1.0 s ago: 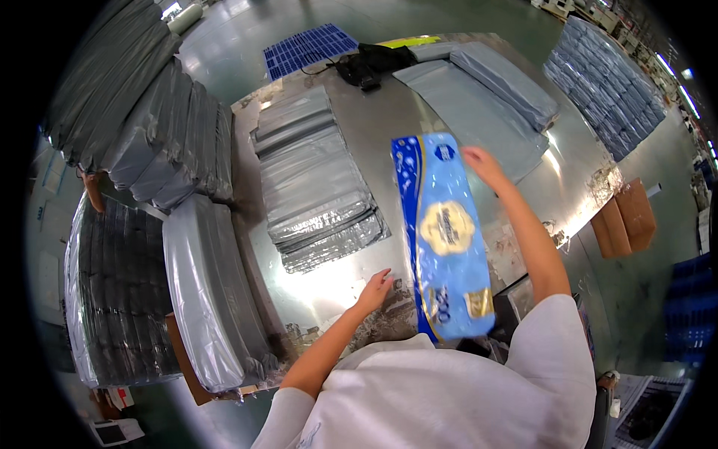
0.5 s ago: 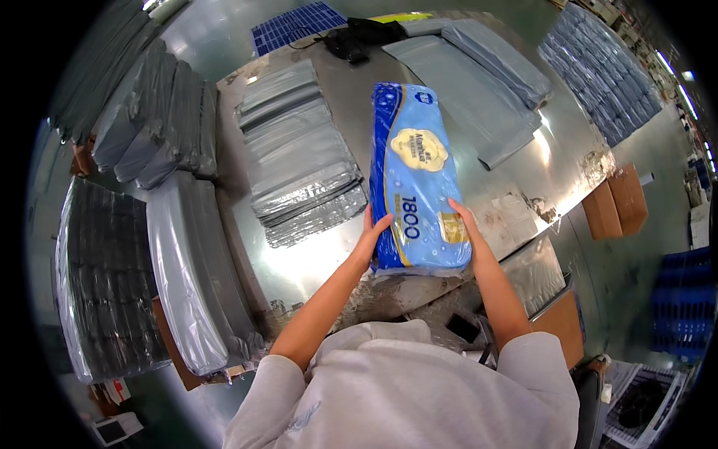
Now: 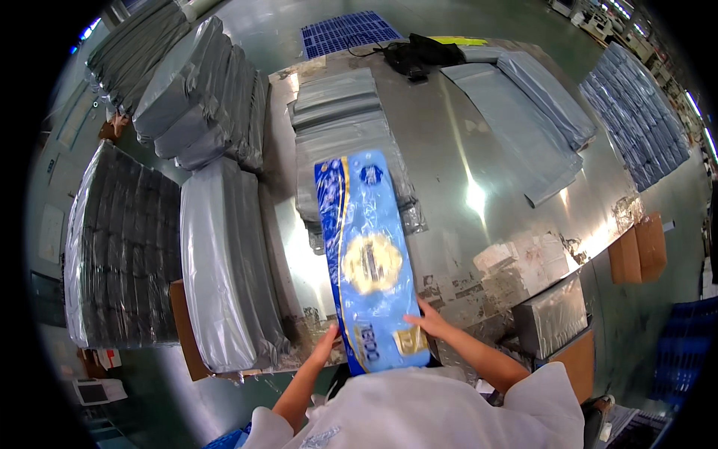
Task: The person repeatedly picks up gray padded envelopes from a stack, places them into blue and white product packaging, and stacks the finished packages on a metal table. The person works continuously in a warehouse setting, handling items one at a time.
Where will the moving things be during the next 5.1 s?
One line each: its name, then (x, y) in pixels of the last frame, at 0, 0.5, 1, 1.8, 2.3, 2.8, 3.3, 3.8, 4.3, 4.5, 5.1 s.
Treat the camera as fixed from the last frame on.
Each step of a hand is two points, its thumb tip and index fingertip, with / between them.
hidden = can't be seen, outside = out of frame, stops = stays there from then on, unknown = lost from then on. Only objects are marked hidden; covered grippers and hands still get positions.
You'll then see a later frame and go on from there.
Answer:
blue toilet paper pack: (368, 260) (360, 272) (360, 275) (375, 298) (373, 297) hidden hidden hidden hidden hidden hidden
gray plastic mailer bag: (342, 140) (342, 140) (337, 161) (351, 203) (355, 205) (351, 211) (351, 199) (347, 179) (351, 172) (330, 172) (187, 265)
left hand: (332, 325)/(342, 325) (305, 189)/(303, 171) (303, 187)/(300, 182) (326, 292)/(326, 295) (335, 310)/(329, 312) (238, 350)/(240, 344) (263, 302)/(269, 279) (311, 285)/(318, 278) (321, 231)/(330, 233) (302, 230)/(303, 221) (175, 363)/(186, 351)
right hand: (408, 316)/(412, 295) (384, 185)/(382, 177) (373, 171)/(373, 170) (413, 278)/(416, 278) (415, 291)/(420, 298) (401, 320)/(392, 313) (416, 293)/(393, 295) (423, 263)/(416, 259) (401, 220)/(396, 219) (380, 218)/(376, 216) (228, 365)/(244, 320)

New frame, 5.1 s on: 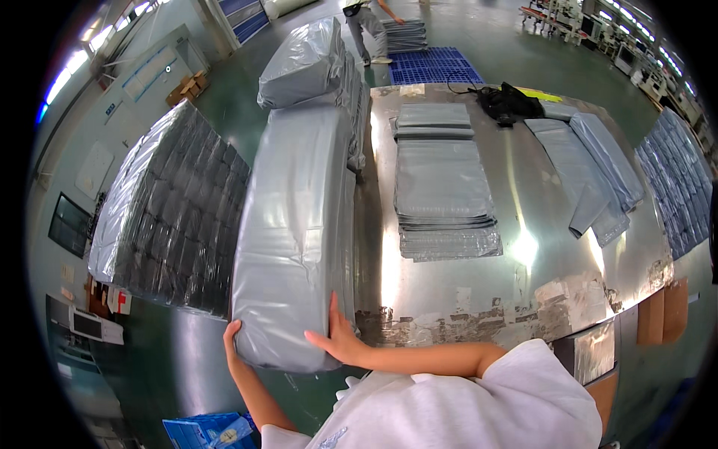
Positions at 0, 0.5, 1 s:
gray plastic mailer bag: (292, 230) (304, 237) (316, 203)
left hand: (237, 323)/(248, 316) (224, 309)/(221, 301) (423, 324)/(424, 320)
right hand: (309, 335)/(335, 297) (343, 308)/(347, 281) (492, 332)/(496, 327)

